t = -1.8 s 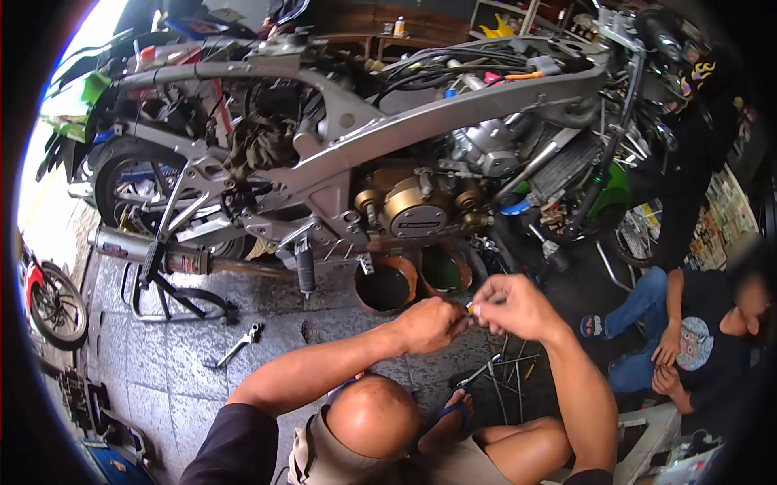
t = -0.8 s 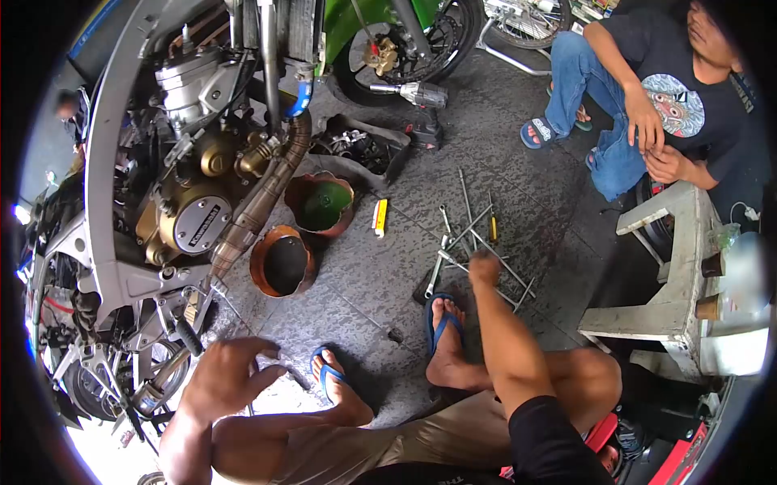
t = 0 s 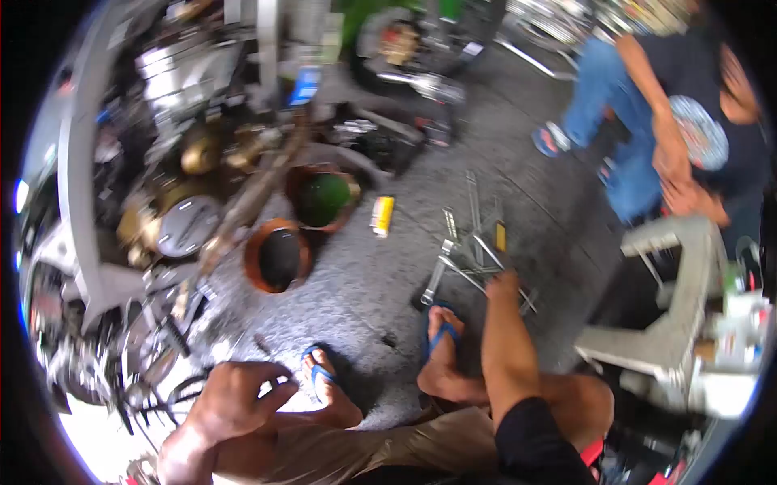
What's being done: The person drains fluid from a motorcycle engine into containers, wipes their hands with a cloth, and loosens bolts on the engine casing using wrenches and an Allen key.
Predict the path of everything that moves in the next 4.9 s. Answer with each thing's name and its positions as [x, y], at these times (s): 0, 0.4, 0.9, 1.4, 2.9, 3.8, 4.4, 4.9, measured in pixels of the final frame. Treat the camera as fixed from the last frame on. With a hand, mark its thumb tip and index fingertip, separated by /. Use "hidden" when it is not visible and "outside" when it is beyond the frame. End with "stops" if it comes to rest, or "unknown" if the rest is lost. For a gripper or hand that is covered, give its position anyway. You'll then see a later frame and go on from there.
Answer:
silver L-shaped Allen key: hidden [469, 251] [284, 237] [285, 180] [281, 168] [275, 158] [277, 162] [278, 165]
long T-handle socket wrench: [501, 267] [476, 212] [249, 311] [213, 305] [258, 296] [222, 273] [227, 267] [216, 281]
left hand: [292, 389]/[289, 382] [292, 368]/[280, 338] [220, 333]/[231, 333] [169, 344]/[174, 343] [215, 315]/[210, 318] [147, 332]/[144, 335] [141, 306]/[142, 315] [126, 320]/[154, 335]
right hand: [493, 276]/[495, 273] [499, 224]/[491, 233] [286, 259]/[294, 277] [298, 189]/[300, 191] [293, 182]/[288, 188] [284, 170]/[286, 175] [289, 170]/[285, 175] [294, 176]/[284, 177]

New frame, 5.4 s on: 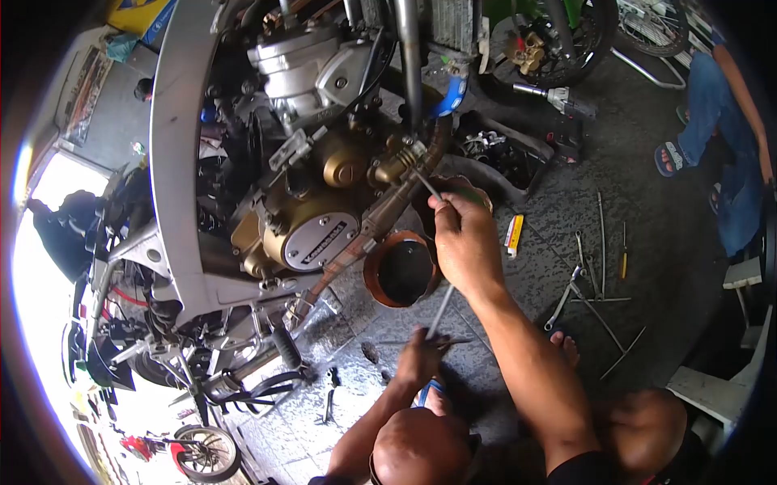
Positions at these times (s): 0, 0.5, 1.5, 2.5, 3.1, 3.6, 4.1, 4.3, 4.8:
silver L-shaped Allen key: [430, 187] [416, 214] [410, 204] [384, 237] [381, 231] [384, 232] [384, 233] [380, 248] [360, 282]
long T-handle socket wrench: [442, 308] [382, 333] [385, 313] [367, 346] [343, 349] [373, 336] [421, 316] [396, 340] [321, 370]
left hand: [415, 328]/[431, 332] [311, 366]/[327, 373] [330, 340]/[354, 352] [310, 381]/[329, 387] [273, 381]/[292, 390] [329, 361]/[347, 369] [408, 327]/[427, 332] [368, 357]/[386, 366] [255, 397]/[269, 404]
right hand: [447, 199]/[440, 200] [430, 225]/[418, 227] [420, 216]/[413, 224] [398, 247]/[390, 255] [398, 243]/[390, 250] [394, 239]/[387, 252] [390, 241]/[394, 244] [391, 258]/[389, 265] [366, 283]/[361, 285]

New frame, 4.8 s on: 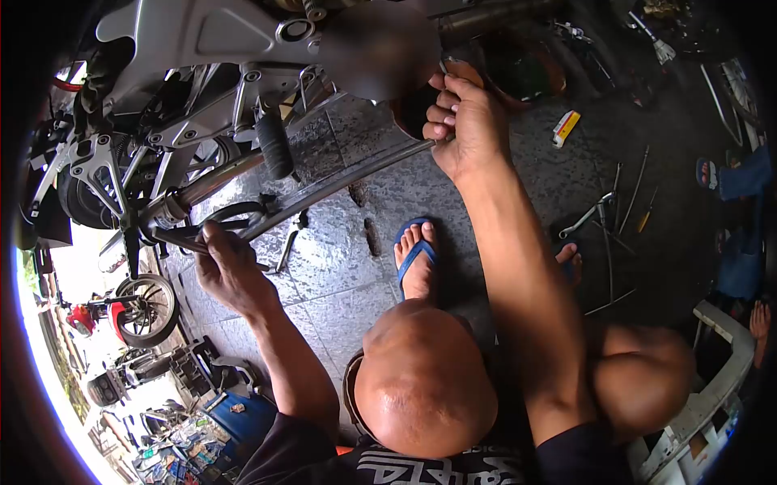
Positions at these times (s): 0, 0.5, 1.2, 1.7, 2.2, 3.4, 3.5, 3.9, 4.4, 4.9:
silver L-shaped Allen key: [442, 69] [423, 50] [447, 45] [423, 39] [392, 60] [369, 54] [360, 55] [345, 58] [330, 45] [303, 34]
long T-handle socket wrench: [334, 184] [283, 199] [338, 56] [308, 154] [348, 209] [253, 163] [270, 194] [320, 214] [194, 207] hidden
left hand: [206, 225]/[226, 240] [176, 226]/[199, 238] [146, 197]/[151, 165] [194, 181]/[208, 189] [292, 219]/[317, 235] [106, 213]/[134, 209] [192, 211]/[221, 222] [267, 229]/[289, 243] [61, 252]/[91, 267] unknown
right hand: [449, 74]/[442, 73] [438, 63]/[425, 68] [464, 52]/[446, 51] [437, 51]/[427, 58] [408, 70]/[398, 84] [381, 61]/[372, 73] [370, 62]/[359, 73] [365, 73]/[354, 91] [346, 49]/[333, 65] [350, 37]/[339, 47]

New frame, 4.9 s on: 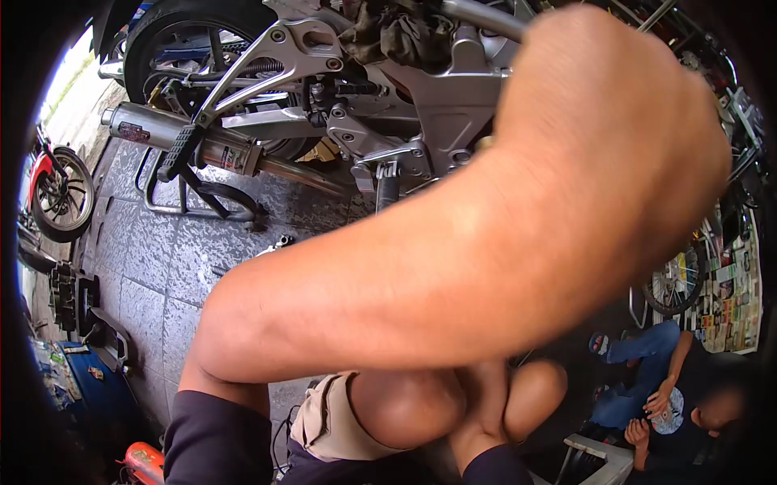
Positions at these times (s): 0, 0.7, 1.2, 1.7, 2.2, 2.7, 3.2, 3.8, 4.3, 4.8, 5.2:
silver L-shaped Allen key: [486, 178] [504, 167] [507, 146] [509, 144] [556, 167] [558, 167] [560, 168] [589, 188] [595, 186] [591, 184] [597, 195]
long T-handle socket wrench: [486, 17] [367, 237] [422, 115] [392, 211] [440, 181] [611, 167] [483, 243] [621, 245] [617, 241] [541, 263] [548, 267]
left hand: [548, 119]/[526, 104] [238, 200]/[259, 229] outside/[281, 22] [276, 176]/[291, 206] [312, 88]/[316, 147] outside [361, 217]/[368, 244] [510, 129]/[474, 184] [423, 119]/[415, 173] [425, 246]/[427, 268] [415, 241]/[418, 263]
right hand: [482, 187]/[476, 188] [506, 187]/[489, 187] [510, 164]/[500, 159] [509, 156]/[498, 155] [560, 183]/[550, 179] [565, 174]/[557, 166] [563, 177]/[550, 176] [590, 200]/[582, 196] [595, 195]/[588, 193] [590, 196]/[580, 195] [594, 205]/[584, 204]

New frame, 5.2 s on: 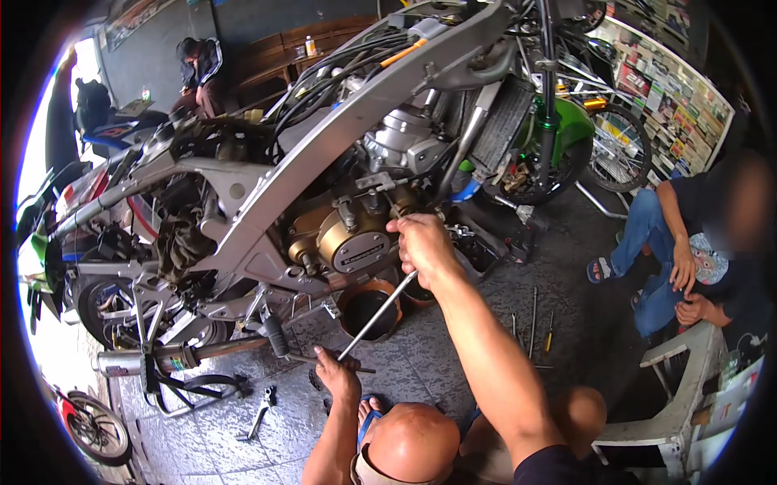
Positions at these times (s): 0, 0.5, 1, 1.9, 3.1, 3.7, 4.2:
silver L-shaped Allen key: [398, 211] [431, 209] [432, 211] [430, 205] [439, 234] [434, 214] [434, 216]
long T-handle socket wrench: [376, 316] [367, 300] [360, 281] [405, 305] [485, 354] stops
left hand: [317, 348]/[335, 360] [279, 313]/[292, 337] [300, 249]/[295, 270] [345, 327]/[367, 335] [427, 239]/[441, 254] [451, 226]/[453, 227] [451, 224]/[453, 225]
right hand: [403, 221]/[393, 230] [440, 219]/[431, 224] [440, 215]/[432, 218] [434, 213]/[429, 222] [427, 225]/[433, 231] [431, 216]/[435, 225] [431, 216]/[436, 226]

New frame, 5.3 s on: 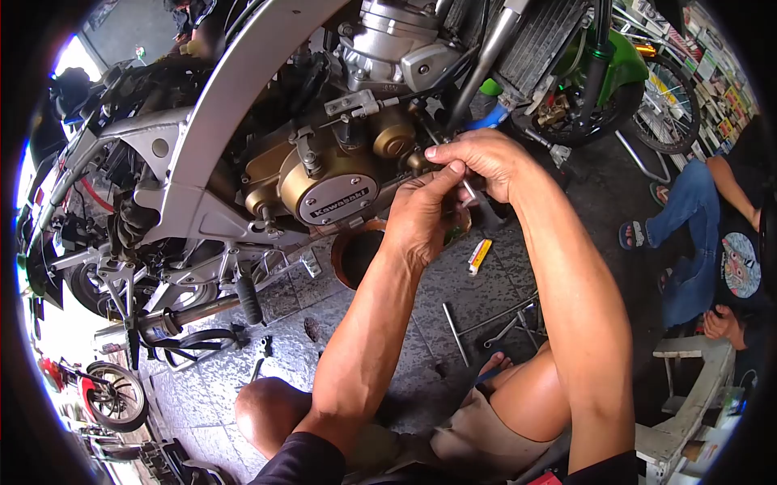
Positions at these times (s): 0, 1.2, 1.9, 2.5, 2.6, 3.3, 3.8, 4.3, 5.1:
silver L-shaped Allen key: [452, 165] [453, 171] [449, 165] [442, 189] [422, 183] [393, 165] [396, 168] [395, 173] [399, 163]
small engine casing bolt: [415, 108] [415, 108] [415, 108] [421, 113] [422, 115] [478, 168] [493, 185] [505, 199] hidden
left hand: [456, 162]/[464, 176] [458, 163]/[473, 170] [453, 161]/[467, 176] [451, 207]/[464, 225] [432, 203]/[449, 220] [392, 158]/[415, 172] [385, 147]/[399, 163] [381, 142]/[405, 157] [381, 138]/[411, 152]
right hand: [429, 148]/[443, 161] [436, 141]/[440, 162] [432, 138]/[437, 158] [432, 127]/[434, 112] [431, 126]/[435, 113] [487, 121]/[473, 157] [407, 190]/[433, 225] [492, 216]/[490, 210] [455, 195]/[451, 231]

